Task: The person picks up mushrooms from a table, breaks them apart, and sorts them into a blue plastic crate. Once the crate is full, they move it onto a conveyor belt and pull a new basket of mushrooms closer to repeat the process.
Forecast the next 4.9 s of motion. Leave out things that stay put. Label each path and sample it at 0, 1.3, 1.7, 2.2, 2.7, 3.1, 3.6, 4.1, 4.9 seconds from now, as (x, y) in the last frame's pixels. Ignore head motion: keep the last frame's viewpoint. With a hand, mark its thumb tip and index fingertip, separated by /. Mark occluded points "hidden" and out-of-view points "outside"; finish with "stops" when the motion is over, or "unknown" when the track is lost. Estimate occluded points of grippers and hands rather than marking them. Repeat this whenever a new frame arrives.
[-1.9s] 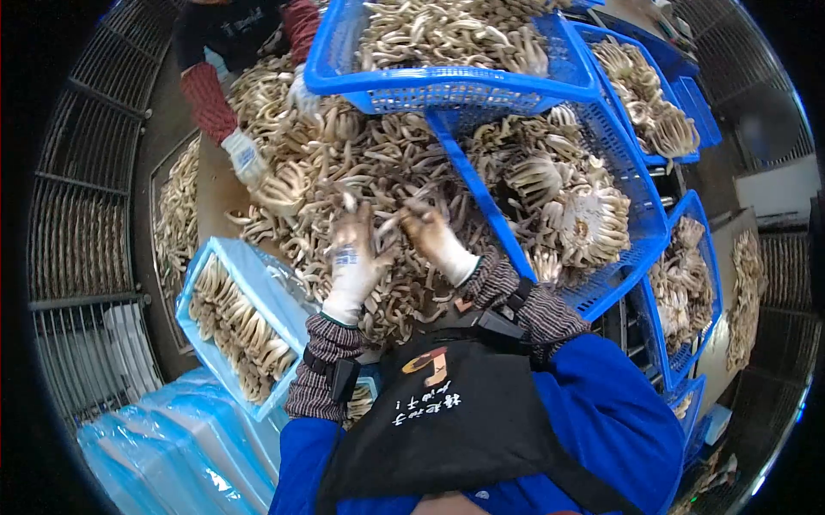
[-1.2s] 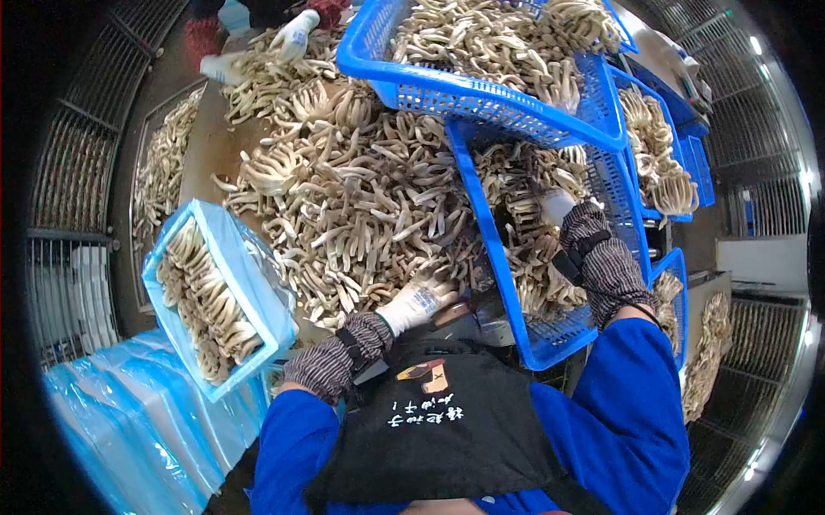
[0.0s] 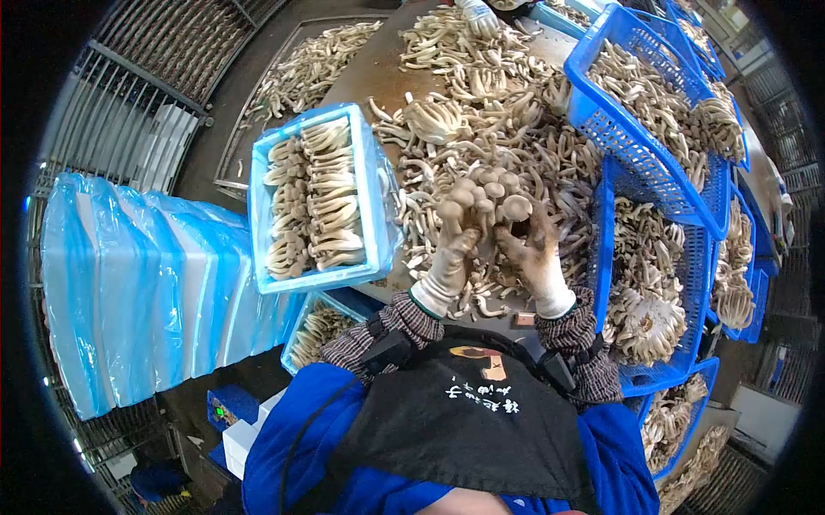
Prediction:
brown-capped mushroom cluster: (485, 200) (545, 218) (535, 234) (531, 228) (536, 239) (549, 237) (534, 222) (480, 247) (356, 243)
small tuft of mushrooms: hidden (460, 190) (483, 192) (488, 204) (501, 197) (518, 199) (483, 223) (433, 237) (273, 210)
left hand: (476, 233)/(472, 195) (456, 205)/(464, 195) (482, 206)/(484, 188) (490, 203)/(484, 193) (517, 219)/(503, 200) (514, 214)/(511, 188) (501, 260)/(496, 208) (435, 242)/(435, 242) (267, 235)/(276, 207)
right hand: (505, 229)/(520, 203) (576, 220)/(569, 195) (565, 220)/(556, 207) (554, 220)/(546, 208) (552, 234)/(543, 223) (540, 252)/(541, 235) (520, 252)/(517, 218) (486, 247)/(475, 235) (351, 229)/(350, 215)

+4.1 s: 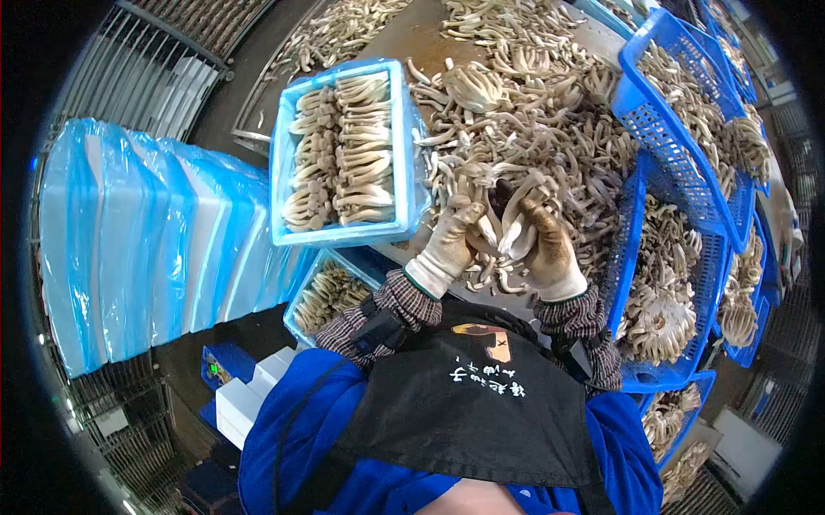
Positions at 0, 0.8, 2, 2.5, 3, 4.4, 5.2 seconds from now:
brown-capped mushroom cluster: (522, 216) (393, 198) (336, 161) (287, 131) (289, 134) hidden hidden
small tuft of mushrooms: (477, 200) (299, 158) (275, 156) (267, 164) (267, 164) hidden hidden
left hand: (477, 205)/(476, 205) (289, 184)/(301, 155) (281, 162)/(277, 138) (290, 147)/(288, 126) (279, 150)/(282, 127) (309, 186)/(311, 168) (645, 310)/(657, 293)
right hand: (529, 217)/(520, 203) (388, 181)/(388, 167) (325, 140)/(320, 134) (281, 152)/(267, 141) (326, 154)/(333, 141) (516, 223)/(521, 208) (632, 346)/(645, 332)

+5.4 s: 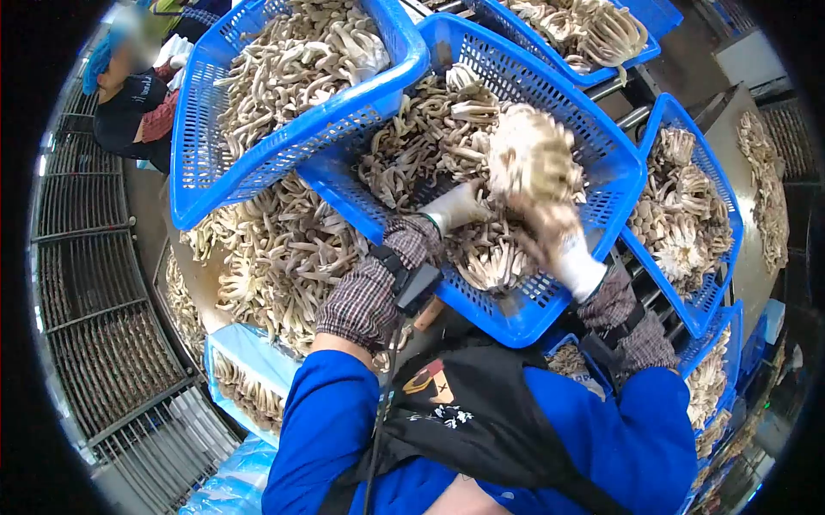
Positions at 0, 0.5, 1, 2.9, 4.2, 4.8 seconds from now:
large mushroom clump with white base: (532, 154) (428, 127) stops
small brown-capped mushroom bunch: hidden (424, 245) (330, 308) (270, 438) (273, 430) (273, 430)
left hand: (495, 217)/(491, 181) (407, 213)/(424, 219) (293, 350)/(310, 307) (276, 450)/(259, 443) (284, 452)/(277, 446) (270, 445)/(262, 440)
right hand: (521, 235)/(520, 200) (448, 272)/(422, 226) (332, 317)/(334, 308) (329, 316)/(313, 301) (373, 329)/(369, 308) (378, 340)/(374, 321)

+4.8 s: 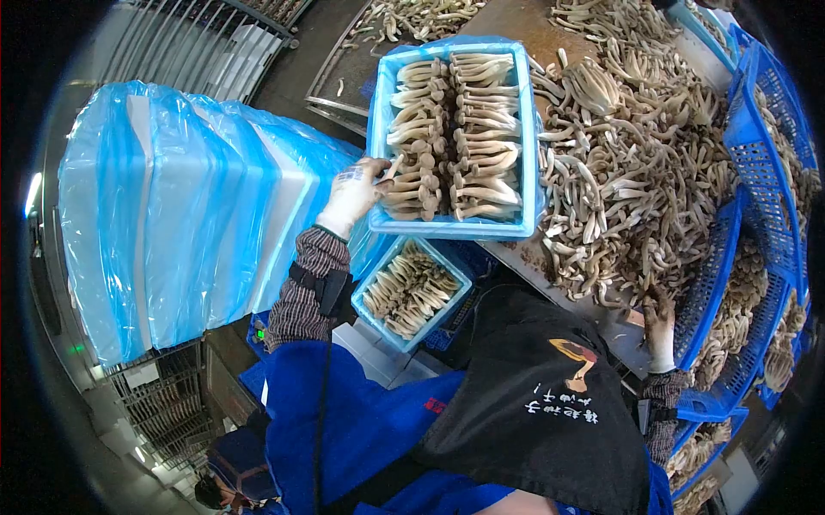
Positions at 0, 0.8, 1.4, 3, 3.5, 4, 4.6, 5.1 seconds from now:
round-capped mushroom cluster: (714, 361) (714, 361) (715, 360) (672, 215) (631, 148) (647, 165) (609, 152) (602, 154)
white-stemmed mushroom tuft: hidden hidden hidden hidden hidden hidden (677, 204) (682, 222)
left hand: (389, 177)/(385, 159) (402, 166)/(404, 150) (695, 333)/(706, 324) (663, 237)/(675, 211) (630, 168)/(628, 147) (652, 188)/(637, 150) (630, 179)/(614, 139) (627, 177)/(618, 148)
right hand: (648, 300)/(653, 287) (696, 351)/(703, 343) (724, 376)/(730, 368) (688, 263)/(702, 238) (639, 194)/(662, 167) (656, 197)/(685, 167) (681, 203)/(691, 184) (680, 215)/(697, 204)

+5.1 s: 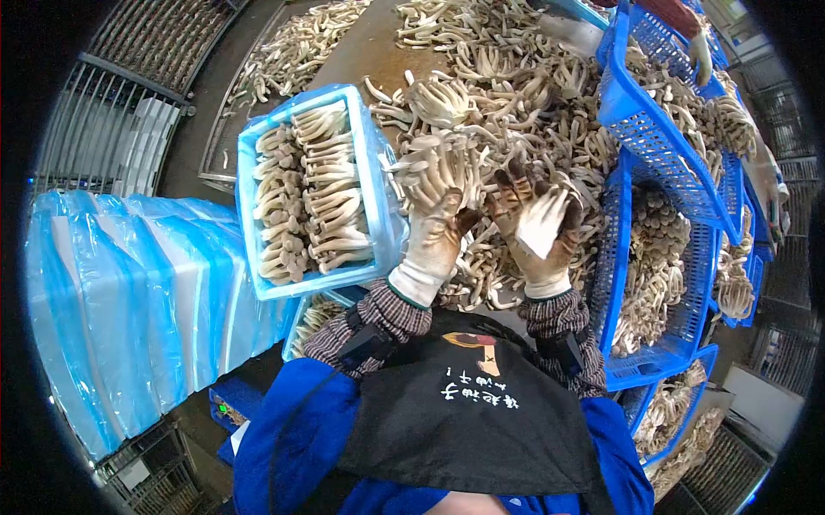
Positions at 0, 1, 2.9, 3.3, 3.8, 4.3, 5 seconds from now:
round-capped mushroom cluster: (438, 178) (451, 181) (476, 194) (491, 202) (510, 201) (520, 206) (510, 193)
white-stemmed mushroom tuft: (547, 216) (524, 194) (527, 207) hidden hidden hidden hidden
left hand: (457, 197)/(447, 169) (471, 200)/(466, 177) (496, 224)/(481, 183) (503, 230)/(492, 184) (516, 235)/(512, 194) (518, 229)/(511, 192) (503, 203)/(502, 193)
right hand: (544, 210)/(560, 193) (514, 189)/(514, 171) (516, 226)/(512, 209) (531, 215)/(544, 187) (539, 214)/(546, 188) (526, 220)/(539, 196) (546, 211)/(546, 203)

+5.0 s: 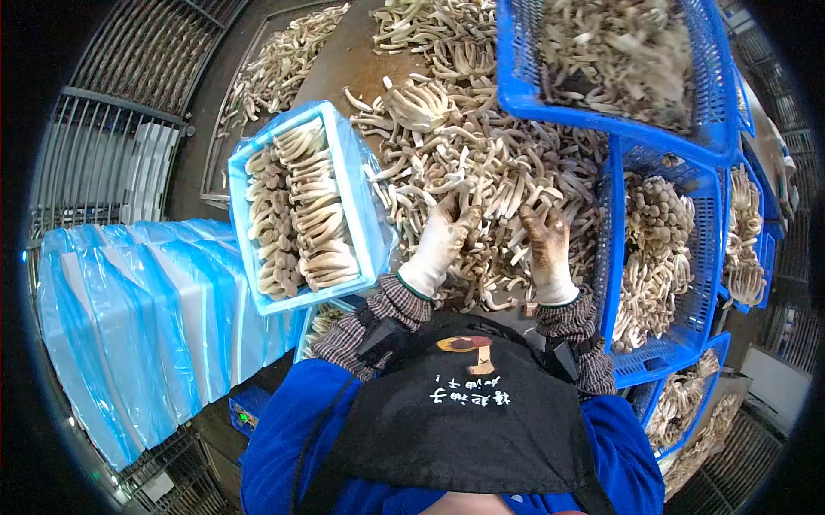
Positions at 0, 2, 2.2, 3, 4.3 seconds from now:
long-stemmed mushroom cluster: (419, 104) (462, 168) (463, 177) (464, 146) hidden
blue perforated plastic basket: (616, 64) (616, 64) (616, 64) (616, 64) (782, 162)
left hand: (479, 208)/(479, 196) (460, 203)/(434, 166) (495, 243)/(466, 183) (499, 190)/(502, 179) (408, 116)/(410, 90)
right hand: (523, 212)/(524, 204) (519, 198)/(522, 170) (497, 220)/(495, 190) (508, 185)/(509, 170) (740, 202)/(738, 195)

